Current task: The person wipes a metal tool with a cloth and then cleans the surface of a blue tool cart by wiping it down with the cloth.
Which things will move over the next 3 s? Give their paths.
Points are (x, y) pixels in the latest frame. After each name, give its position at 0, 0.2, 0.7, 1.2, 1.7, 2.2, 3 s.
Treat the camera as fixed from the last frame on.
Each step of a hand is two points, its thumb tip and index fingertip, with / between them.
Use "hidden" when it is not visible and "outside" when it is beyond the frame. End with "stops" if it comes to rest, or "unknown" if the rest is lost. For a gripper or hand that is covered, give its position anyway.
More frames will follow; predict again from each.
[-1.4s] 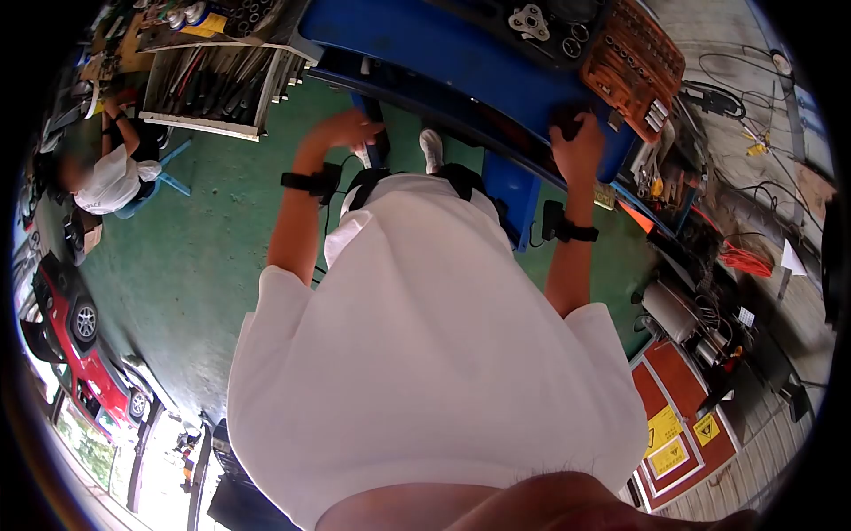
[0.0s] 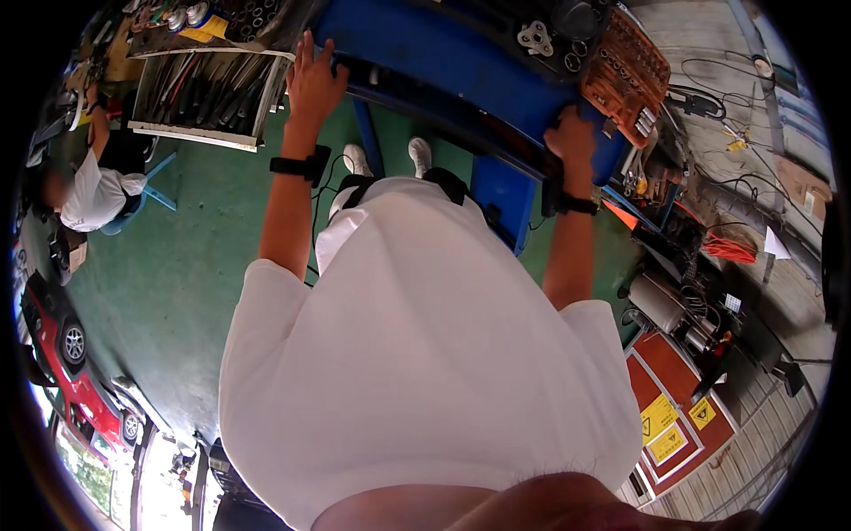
dark maroon cloth: (565, 115) (560, 111) (559, 106) (499, 142) (390, 134) (303, 101) (323, 17)
left hand: (340, 66)/(330, 38) (339, 66)/(329, 38) (337, 67)/(329, 40) (328, 101)/(336, 73) (401, 167)/(404, 152) (287, 103)/(293, 93) (346, 27)/(337, 20)
right hand: (555, 132)/(568, 114) (548, 129)/(553, 107) (552, 122)/(557, 107) (493, 150)/(501, 138) (386, 112)/(387, 93) (318, 96)/(334, 82) (364, 84)/(362, 64)

